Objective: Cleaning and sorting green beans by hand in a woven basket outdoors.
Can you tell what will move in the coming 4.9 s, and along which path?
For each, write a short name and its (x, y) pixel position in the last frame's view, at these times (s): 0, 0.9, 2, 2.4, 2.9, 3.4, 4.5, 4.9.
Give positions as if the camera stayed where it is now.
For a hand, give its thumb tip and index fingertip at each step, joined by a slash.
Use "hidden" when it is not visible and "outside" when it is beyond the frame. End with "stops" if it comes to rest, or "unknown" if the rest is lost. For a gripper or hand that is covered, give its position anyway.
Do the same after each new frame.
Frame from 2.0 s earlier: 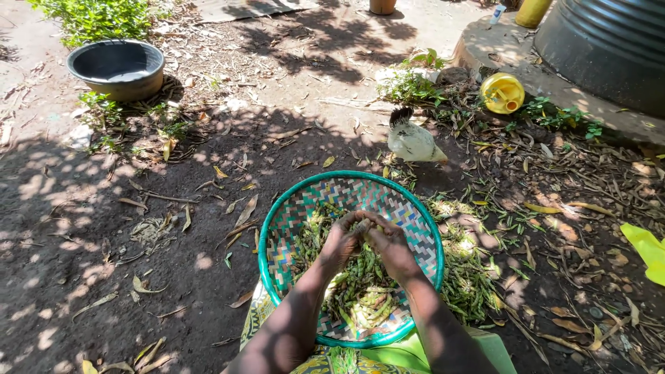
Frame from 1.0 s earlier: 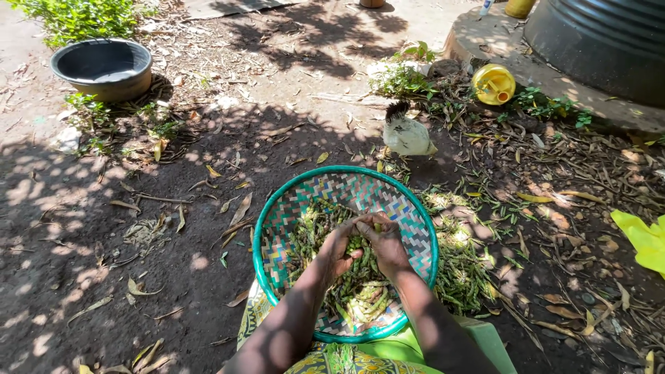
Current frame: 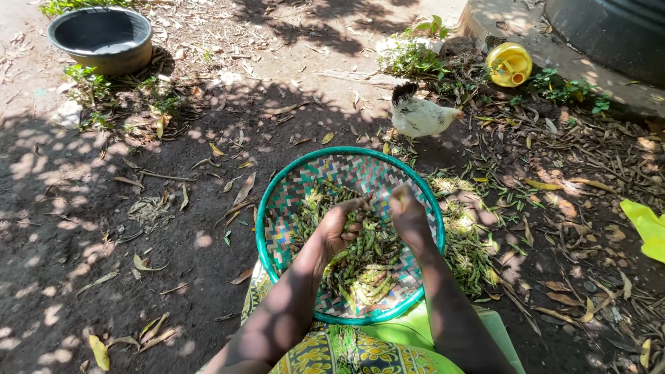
green bean pod: hidden (390, 199) (369, 200) (364, 205) (359, 205) (381, 208) hidden hidden
green bean pod: hidden hidden hidden hidden hidden hidden (376, 213) (382, 199)
left hand: (360, 202)/(363, 208) (375, 212)/(380, 218) (367, 199)/(370, 203) (359, 197)/(366, 204) (354, 201)/(363, 204) (366, 213)/(375, 210) (349, 191)/(356, 201) (368, 205)/(373, 207)
right hand: (395, 193)/(393, 193) (381, 198)/(382, 204) (372, 208)/(361, 193) (370, 209)/(357, 191) (355, 215)/(356, 194) (370, 205)/(368, 202) (369, 216)/(366, 212) (383, 199)/(380, 194)

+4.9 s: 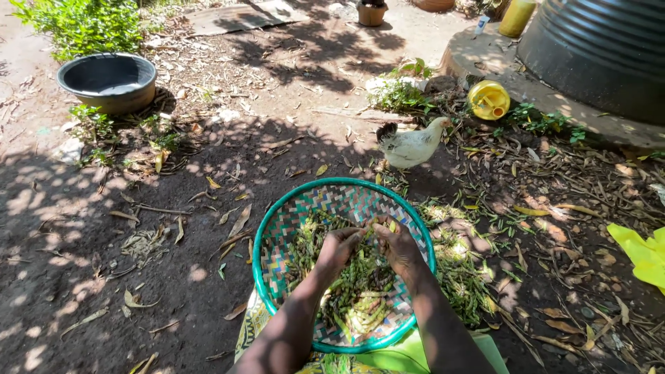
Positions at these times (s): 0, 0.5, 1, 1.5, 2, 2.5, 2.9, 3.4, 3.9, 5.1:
green bean pod: (376, 226) (377, 226) (373, 226) (356, 230) (355, 235) (372, 235) (374, 231) hidden hidden hidden
green bean pod: hidden hidden hidden hidden hidden hidden hidden (361, 254) (363, 236) (374, 230)
handful of shelled green beans: hidden hidden hidden hidden hidden (358, 258) (353, 259) (330, 238) hidden (355, 257)
left hand: (362, 233)/(368, 234) (366, 239)/(370, 245) (362, 235)/(365, 238) (359, 225)/(368, 228) (354, 227)/(361, 225) (364, 236)/(371, 242) (362, 242)/(369, 248) (322, 213)/(334, 219) (355, 233)/(360, 229) (363, 238)/(366, 243)
right hand: (376, 226)/(373, 221) (374, 224)/(374, 222) (363, 228)/(362, 231) (360, 235)/(353, 218) (354, 238)/(354, 214) (366, 229)/(363, 230) (380, 224)/(377, 226) (357, 253)/(363, 256) (362, 247)/(362, 239) (376, 228)/(370, 228)

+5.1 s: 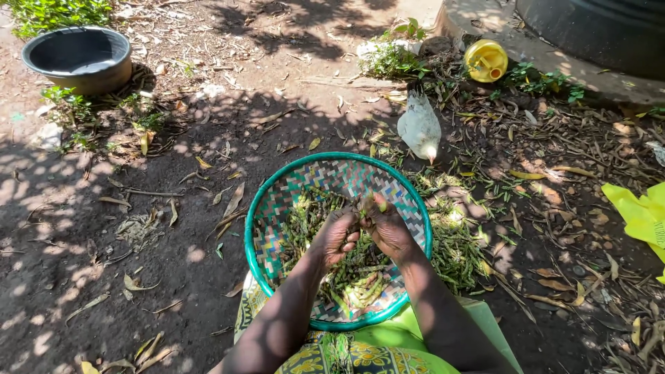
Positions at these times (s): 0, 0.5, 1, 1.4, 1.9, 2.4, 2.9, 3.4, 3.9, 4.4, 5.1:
green bean pod: (368, 205) (362, 205) (356, 211) (350, 212) (358, 215) (369, 211) (413, 189) hidden hidden hidden hidden
handful of shelled green beans: (350, 233) hidden hidden hidden (344, 229) (350, 232) (340, 229) (326, 219) hidden hidden hidden
left hand: (357, 213)/(361, 218) (346, 207)/(348, 211) (348, 198)/(360, 203) (346, 200)/(356, 203) (348, 210)/(357, 212) (355, 213)/(359, 221) (351, 208)/(356, 215) (319, 192)/(324, 203) (347, 208)/(354, 213) (361, 212)/(366, 220) (364, 218)/(366, 225)
right hand: (371, 202)/(364, 203) (360, 207)/(352, 202) (360, 210)/(349, 194) (352, 218)/(347, 192) (356, 213)/(347, 205) (361, 209)/(361, 208) (413, 178)/(412, 179) (374, 237)/(357, 229) (372, 206)/(372, 204) (376, 205)/(368, 202) (373, 200)/(365, 209)

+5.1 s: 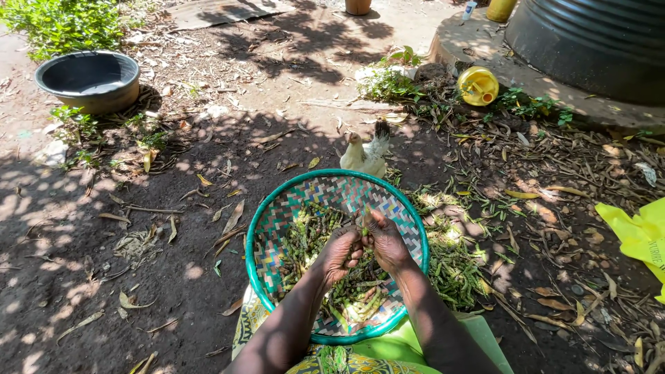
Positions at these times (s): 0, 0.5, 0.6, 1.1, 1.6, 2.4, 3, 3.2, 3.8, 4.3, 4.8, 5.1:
green bean pod: (365, 218) (360, 219) (356, 217) (349, 224) (350, 225) (362, 231) hidden hidden hidden hidden hidden hidden
green bean pod: hidden hidden hidden hidden hidden hidden hidden (368, 250) (365, 224) (366, 223) (361, 225) (355, 217)
handful of shelled green beans: hidden hidden hidden hidden hidden (350, 253) (331, 235) (338, 241) hidden hidden hidden hidden
left hand: (360, 233)/(363, 239) (350, 223)/(359, 224) (355, 219)/(361, 220) (344, 217)/(357, 229) (350, 223)/(354, 230) (358, 239)/(361, 239) (330, 214)/(340, 219) (340, 219)/(348, 225) (364, 226)/(366, 237) (363, 235)/(365, 239) (357, 231)/(357, 233) (355, 221)/(356, 222)
right hand: (369, 214)/(361, 223) (362, 221)/(351, 219) (358, 226)/(351, 211) (353, 236)/(347, 212) (353, 234)/(347, 212) (367, 220)/(371, 220) (379, 253)/(372, 253) (369, 259)/(364, 254) (366, 220)/(368, 222) (373, 219)/(368, 227) (362, 224)/(359, 228) (364, 227)/(353, 215)

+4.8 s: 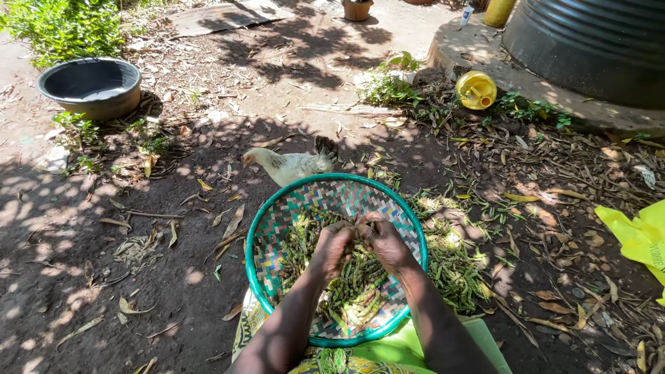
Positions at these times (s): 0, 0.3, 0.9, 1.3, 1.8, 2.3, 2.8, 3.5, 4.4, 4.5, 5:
green bean pod: (359, 225) (353, 218) (348, 220) (347, 223) (347, 224) (341, 228) (354, 232) (361, 229) hidden hidden hidden
green bean pod: hidden hidden hidden hidden hidden hidden hidden hidden (359, 259) (374, 234) (347, 221)
left hand: (355, 231)/(356, 234) (353, 221)/(355, 222) (347, 217)/(355, 224) (346, 218)/(352, 221) (347, 222)/(353, 221) (342, 223)/(351, 227) (351, 228)/(362, 224) (365, 234)/(371, 236) (333, 216)/(338, 214) (342, 218)/(354, 214) (349, 226)/(358, 228)
right hand: (360, 224)/(358, 228) (363, 227)/(351, 215) (357, 230)/(348, 212) (359, 233)/(345, 213) (358, 237)/(344, 213) (343, 234)/(339, 218) (351, 227)/(350, 225) (367, 229)/(361, 215) (358, 254)/(360, 255) (370, 232)/(375, 235) (355, 229)/(353, 220)

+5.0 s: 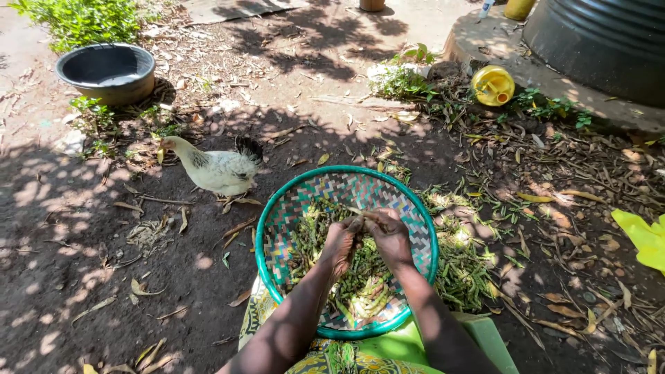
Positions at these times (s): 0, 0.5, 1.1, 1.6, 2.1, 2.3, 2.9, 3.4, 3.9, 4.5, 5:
green bean pod: (359, 213) (374, 214) (375, 214) (374, 213) (375, 212) (364, 218) (364, 222) (358, 220) (358, 228) (370, 223) (373, 222)
left hand: (361, 218)/(369, 221) (371, 220)/(373, 230) (366, 225)/(366, 236) (365, 221)/(361, 227) (365, 220)/(368, 223) (357, 217)/(359, 220) (369, 220)/(372, 219) (350, 210)/(364, 212) (367, 223)/(375, 224) (366, 222)/(375, 229) (370, 239)/(378, 217)
right hand: (366, 222)/(364, 212) (378, 213)/(375, 214) (378, 214)/(371, 217) (381, 211)/(372, 211) (370, 217)/(368, 216) (366, 219)/(361, 215) (372, 219)/(362, 209) (371, 231)/(359, 203) (362, 225)/(357, 218) (372, 219)/(371, 220) (374, 217)/(376, 217)

